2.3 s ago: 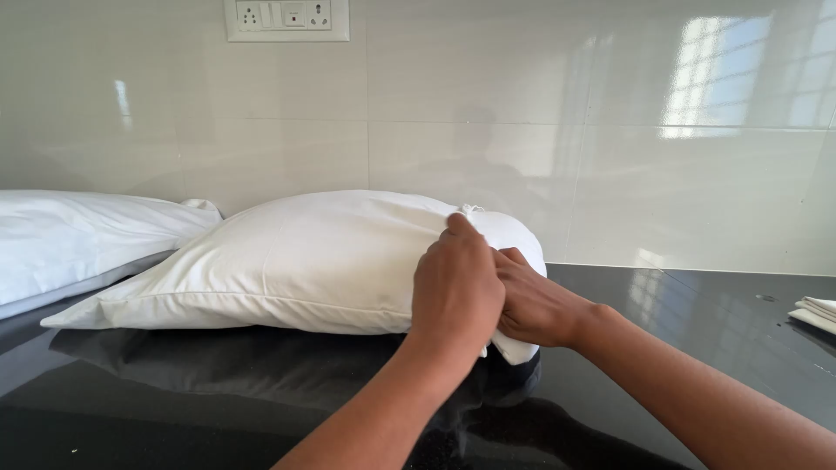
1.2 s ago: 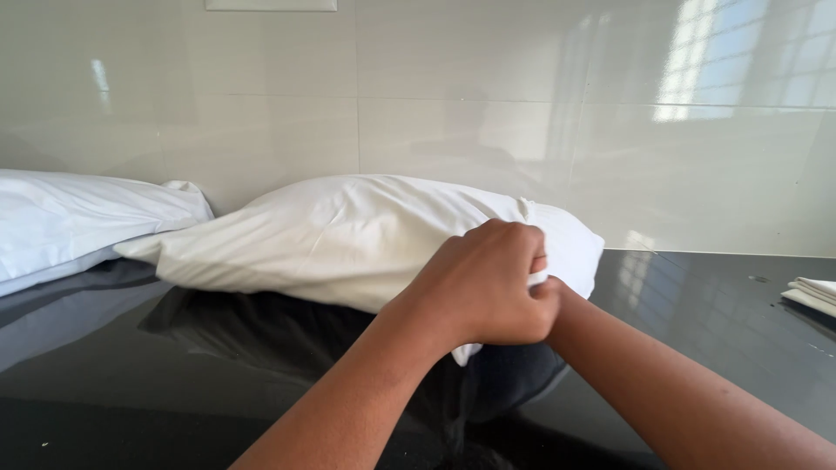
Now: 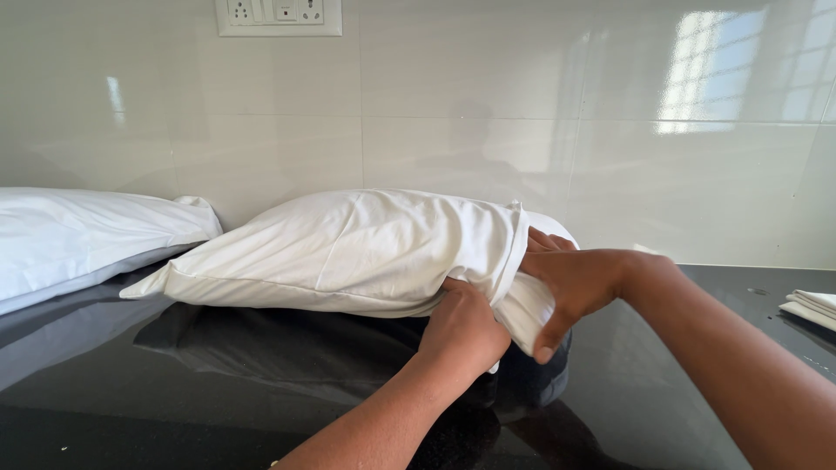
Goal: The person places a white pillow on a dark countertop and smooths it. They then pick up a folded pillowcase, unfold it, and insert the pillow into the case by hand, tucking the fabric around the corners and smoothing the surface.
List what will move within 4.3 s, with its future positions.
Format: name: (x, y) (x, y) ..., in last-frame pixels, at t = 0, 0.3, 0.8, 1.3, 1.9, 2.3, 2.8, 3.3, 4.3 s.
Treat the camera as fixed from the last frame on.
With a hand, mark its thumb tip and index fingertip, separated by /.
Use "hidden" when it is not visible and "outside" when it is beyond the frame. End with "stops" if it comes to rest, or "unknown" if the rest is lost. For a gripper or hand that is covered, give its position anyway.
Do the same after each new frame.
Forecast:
white pillowcase: (353, 252) (344, 252) (346, 257) (322, 257) (322, 260) (322, 261) (318, 267) (288, 262) (333, 240)
white striped pillow: (536, 294) (527, 267) (560, 260) (526, 245) (523, 248) (520, 291) (519, 290) (471, 298) (450, 340)
left hand: (492, 331)/(441, 283) (495, 356)/(428, 284) (551, 361)/(522, 348) (559, 330)/(531, 364) (503, 262)/(469, 251) (478, 279)/(460, 253) (455, 285)/(448, 281) (437, 222)/(427, 213) (552, 215)/(541, 211)
right hand: (547, 356)/(485, 257) (499, 278)/(491, 259) (472, 259)/(472, 233) (484, 294)/(483, 254) (499, 309)/(497, 294) (511, 249)/(498, 228) (554, 215)/(549, 246) (514, 215)/(515, 235) (472, 227)/(474, 223)

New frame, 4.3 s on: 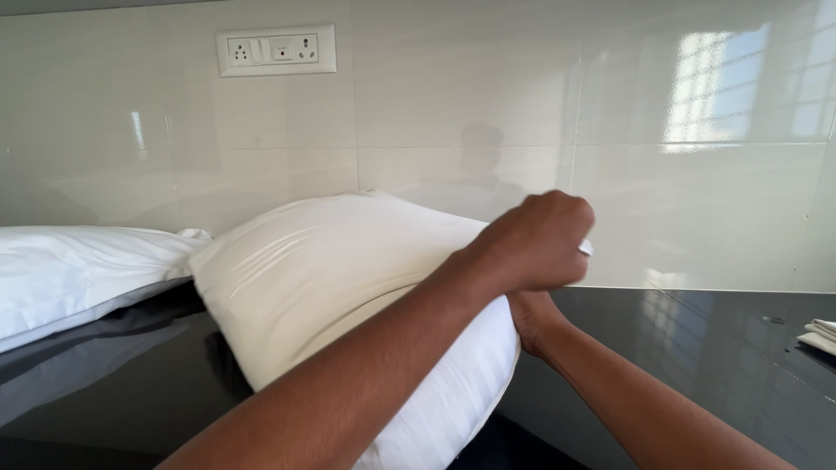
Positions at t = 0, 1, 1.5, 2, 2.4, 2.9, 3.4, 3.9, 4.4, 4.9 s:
white pillowcase: (340, 274) (350, 298) (348, 300) (316, 296) (312, 293) (322, 291) (316, 278) (308, 295) (290, 307) (288, 310)
white striped pillow: (457, 379) (499, 383) (509, 400) (460, 354) (463, 345) (479, 330) (477, 300) (503, 279) (506, 324) hidden
left hand: (560, 251)/(549, 247) (500, 310)/(486, 302) (523, 373)/(485, 289) (484, 295)/(439, 267) (463, 263)/(436, 252) (422, 380)/(398, 396) (465, 340)/(467, 352) (521, 413)/(518, 439) (543, 272)/(531, 262) (512, 313)/(491, 291)
right hand: (479, 261)/(481, 256) (536, 285)/(545, 302) (543, 271)/(549, 299) (474, 260)/(459, 312) (467, 288)/(461, 294) (490, 281)/(485, 297) (477, 264)/(459, 270) (469, 316)/(447, 324) (516, 364)/(495, 338) (505, 335)/(515, 350)

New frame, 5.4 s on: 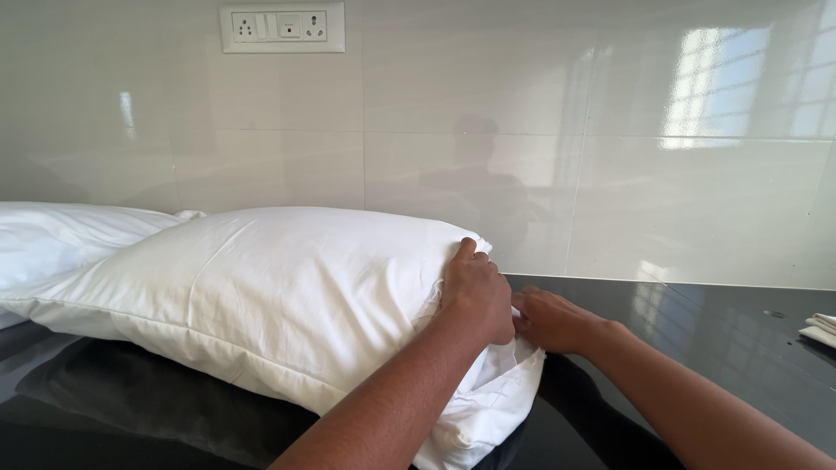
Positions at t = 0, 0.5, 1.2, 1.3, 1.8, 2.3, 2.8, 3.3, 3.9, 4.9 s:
white pillowcase: (274, 298) (268, 299) (271, 296) (269, 296) (275, 290) (289, 286) (286, 283) (282, 279) (277, 278) (287, 281)
white striped pillow: hidden hidden hidden hidden (480, 291) (490, 272) hidden hidden hidden hidden
left hand: (491, 320)/(480, 297) (497, 317)/(491, 312) (493, 325)/(487, 315) (493, 324)/(490, 310) (452, 305)/(447, 306) (536, 301)/(486, 328) (511, 335)/(494, 316) (469, 261)/(463, 265) (408, 275)/(398, 260) (421, 276)/(428, 272)
right hand: (508, 318)/(511, 316) (504, 312)/(506, 308) (499, 293)/(495, 301) (507, 281)/(511, 289) (556, 268)/(553, 273) (578, 261)/(573, 266) (576, 248)/(567, 253) (496, 292)/(471, 248) (528, 280)/(518, 276) (500, 275)/(505, 271)

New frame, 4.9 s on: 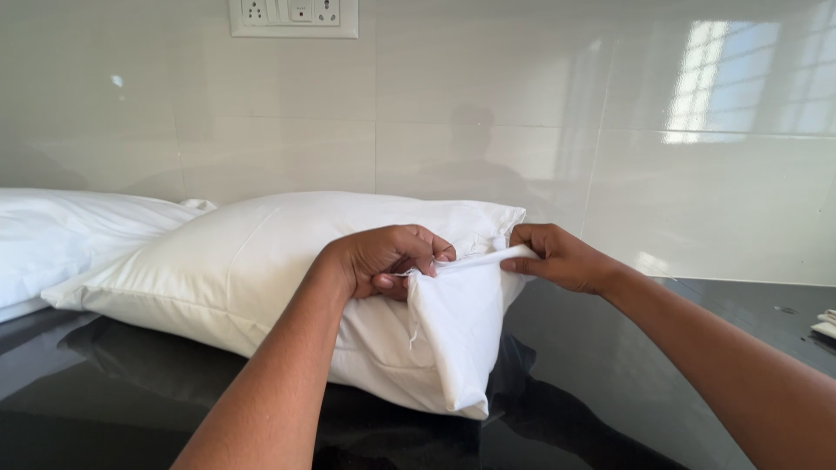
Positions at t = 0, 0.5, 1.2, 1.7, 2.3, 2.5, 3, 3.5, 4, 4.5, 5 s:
left hand: (428, 269)/(435, 265) (430, 279)/(470, 294) (478, 296)/(461, 324) (458, 298)/(457, 320) (450, 261)/(433, 246) (443, 257)/(435, 242) (429, 203)/(426, 202) (441, 201)/(410, 212) (421, 204)/(409, 193) (418, 216)/(414, 223) (456, 249)/(440, 241)
right hand: (505, 268)/(510, 265) (528, 225)/(520, 215) (505, 228)/(498, 225) (483, 255)/(492, 240) (472, 271)/(486, 225) (466, 272)/(481, 235) (461, 256)/(477, 233) (423, 292)/(433, 239) (417, 295)/(434, 232) (419, 303)/(441, 233) (428, 292)/(435, 259)

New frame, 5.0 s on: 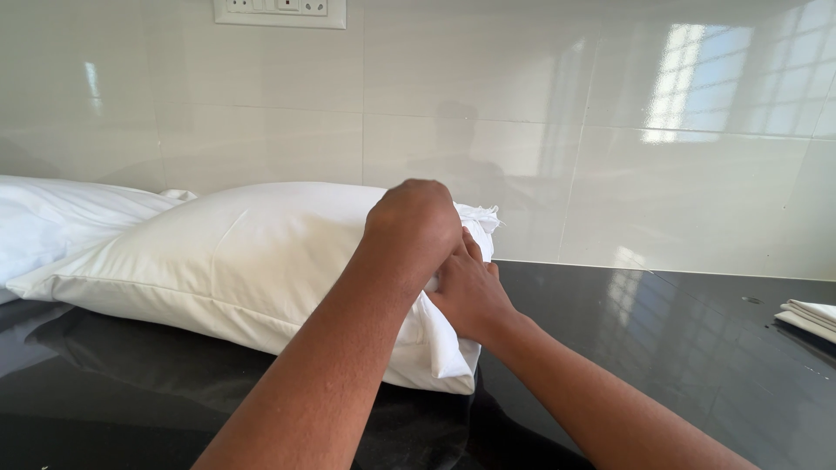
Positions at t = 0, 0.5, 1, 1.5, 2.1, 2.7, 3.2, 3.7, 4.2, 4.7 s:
left hand: (446, 242)/(429, 234) (434, 246)/(419, 242) (440, 259)/(438, 259) (453, 275)/(454, 274) (464, 289)/(468, 289) (485, 273)/(471, 263) (462, 244)/(452, 231) (445, 205)/(428, 193) (455, 186)/(454, 190) (546, 240)/(545, 244)
right hand: (416, 286)/(424, 253) (432, 284)/(442, 292) (406, 309)/(400, 267) (403, 300)/(413, 289) (448, 289)/(444, 269) (491, 251)/(479, 234) (470, 262)/(472, 286) (442, 267)/(436, 275) (426, 311)/(427, 220) (457, 290)/(454, 258)

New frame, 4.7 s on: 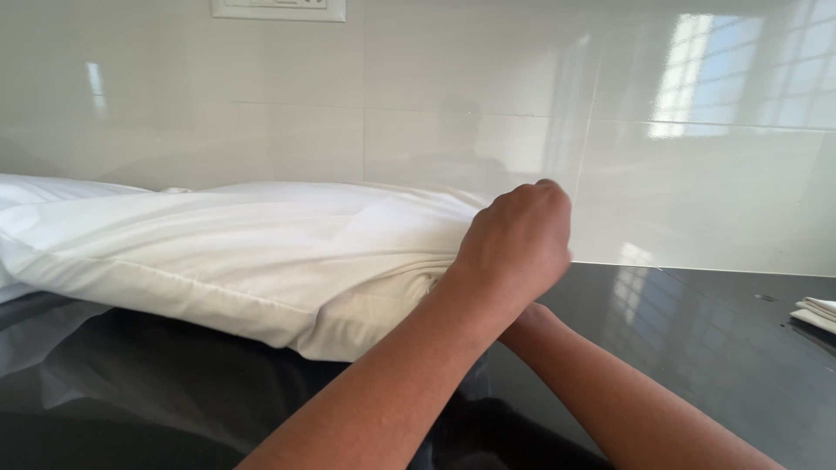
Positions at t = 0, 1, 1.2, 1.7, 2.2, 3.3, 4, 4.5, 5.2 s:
white pillowcase: (268, 261) (269, 273) (266, 274) (263, 269) (252, 276) (261, 272) (255, 264) stops
left hand: (544, 232)/(543, 236) (491, 333)/(481, 320) (486, 355)/(483, 372) (450, 290)/(448, 227) (450, 292)/(454, 270) (460, 334)/(457, 232) (453, 356)/(466, 254) (458, 305)/(448, 279) (488, 279)/(473, 269)
right hand: (456, 284)/(453, 252) (460, 281)/(469, 307) (472, 301)/(478, 312) (465, 275)/(461, 292) (469, 246)/(488, 200) (458, 269)/(454, 263) (441, 322)/(420, 287) (458, 284)/(457, 263) (436, 303)/(433, 288)

